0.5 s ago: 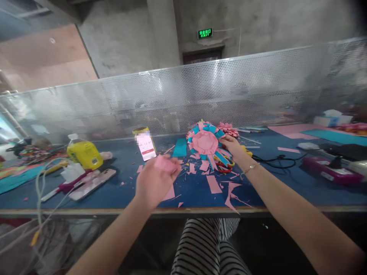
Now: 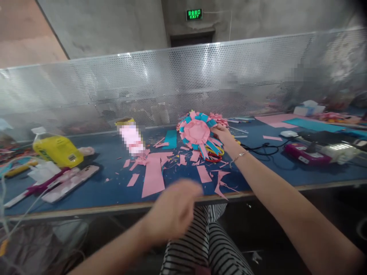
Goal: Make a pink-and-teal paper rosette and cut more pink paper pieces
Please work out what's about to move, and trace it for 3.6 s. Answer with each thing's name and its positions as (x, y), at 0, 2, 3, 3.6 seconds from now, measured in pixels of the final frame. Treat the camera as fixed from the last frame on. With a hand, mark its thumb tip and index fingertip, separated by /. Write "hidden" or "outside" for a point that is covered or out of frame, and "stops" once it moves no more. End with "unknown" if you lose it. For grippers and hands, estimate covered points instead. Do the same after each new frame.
pink-and-teal paper rosette: (197, 131) (187, 137) (190, 140) (188, 146)
left hand: (192, 211)/(200, 193) (179, 140)/(176, 129) (183, 143)/(180, 137) unknown
right hand: (209, 129)/(210, 128) (199, 136)/(202, 133) (201, 132)/(200, 133) (197, 143)/(197, 137)

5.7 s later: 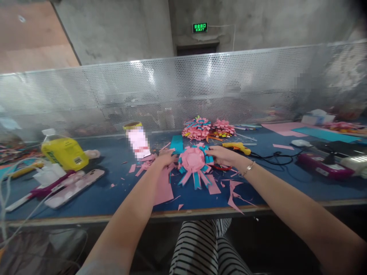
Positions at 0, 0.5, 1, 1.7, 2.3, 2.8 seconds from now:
red-and-yellow-handled scissors: (221, 166) (221, 166) (221, 164) (221, 150) (210, 138) (209, 146)
right hand: (205, 150)/(207, 151) (216, 158)/(215, 156) (218, 164)/(217, 161) (222, 151)/(222, 148) (211, 146)/(214, 135) (207, 149)/(209, 138)

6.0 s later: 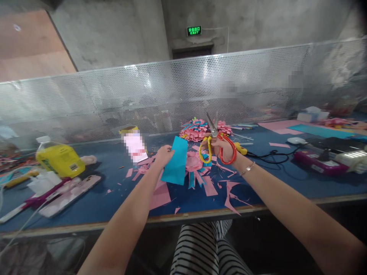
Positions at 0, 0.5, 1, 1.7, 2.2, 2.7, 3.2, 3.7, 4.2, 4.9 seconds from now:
teal paper strip: (176, 160) (176, 169) (179, 173) (177, 170) (176, 166) (175, 168) (175, 171) (174, 171) (176, 167) (175, 172)
red-and-yellow-handled scissors: (216, 141) (212, 143) (207, 146) (210, 145) (207, 147) (207, 148) (205, 150) (205, 151) (207, 148) (205, 151)
left hand: (173, 151)/(174, 151) (193, 155)/(193, 148) (197, 156)/(196, 151) (189, 147)/(189, 150) (180, 143)/(178, 151) (185, 144)/(181, 148) (190, 151)/(189, 154) (191, 155)/(190, 158) (183, 149)/(183, 150) (189, 154)/(190, 156)
right hand: (212, 145)/(207, 138) (211, 150)/(203, 144) (207, 156)/(202, 153) (212, 148)/(204, 148) (211, 150)/(203, 153) (209, 152)/(203, 154) (206, 155)/(199, 157) (204, 154)/(196, 158) (207, 149)/(196, 149) (206, 152)/(194, 155)

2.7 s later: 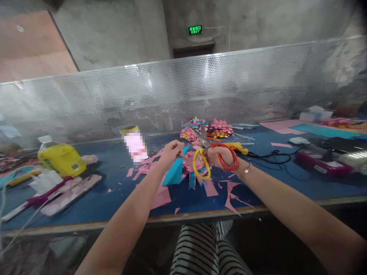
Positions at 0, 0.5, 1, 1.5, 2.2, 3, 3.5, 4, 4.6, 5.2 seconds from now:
red-and-yellow-handled scissors: (207, 148) (205, 150) (205, 151) (207, 148) (205, 151) (203, 156) (203, 156) (205, 154) (206, 152) (209, 146)
left hand: (185, 144)/(181, 148) (191, 151)/(190, 154) (191, 155)/(190, 158) (184, 149)/(183, 150) (190, 154)/(191, 156) (186, 155)/(187, 158) (172, 150)/(171, 153) (166, 152)/(165, 153) (181, 159)/(178, 156) (178, 153)/(174, 144)
right hand: (210, 152)/(203, 154) (206, 155)/(199, 157) (204, 154)/(197, 158) (208, 149)/(196, 149) (206, 152)/(195, 155) (203, 159)/(200, 167) (204, 159)/(198, 166) unknown

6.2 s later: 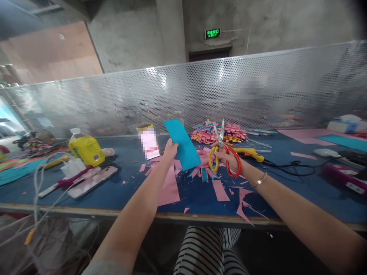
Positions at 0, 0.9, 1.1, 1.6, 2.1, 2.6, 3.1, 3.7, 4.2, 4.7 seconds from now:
right hand: (214, 153)/(211, 148) (212, 157)/(215, 145) (210, 159)/(213, 148) (211, 158)/(213, 150) (210, 159)/(213, 151) (212, 157)/(214, 151) (212, 156)/(213, 151) (212, 155)/(214, 152) (212, 156)/(214, 154) (212, 156)/(216, 156)

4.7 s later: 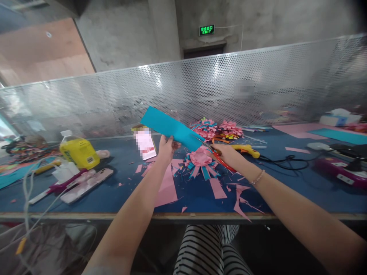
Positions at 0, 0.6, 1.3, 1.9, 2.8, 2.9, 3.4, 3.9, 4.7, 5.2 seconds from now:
teal paper strip: (172, 128) (174, 130) (176, 130) (182, 134) (177, 129) (178, 130) (178, 129) (181, 131) stops
left hand: (174, 135)/(171, 134) (175, 137)/(173, 135) (179, 137)/(175, 135) (182, 137)/(178, 137) (181, 137)/(178, 136) (182, 137)/(179, 136) (183, 138)/(181, 137) (182, 136)/(180, 138) (187, 139)/(186, 139) (186, 138)/(184, 138)

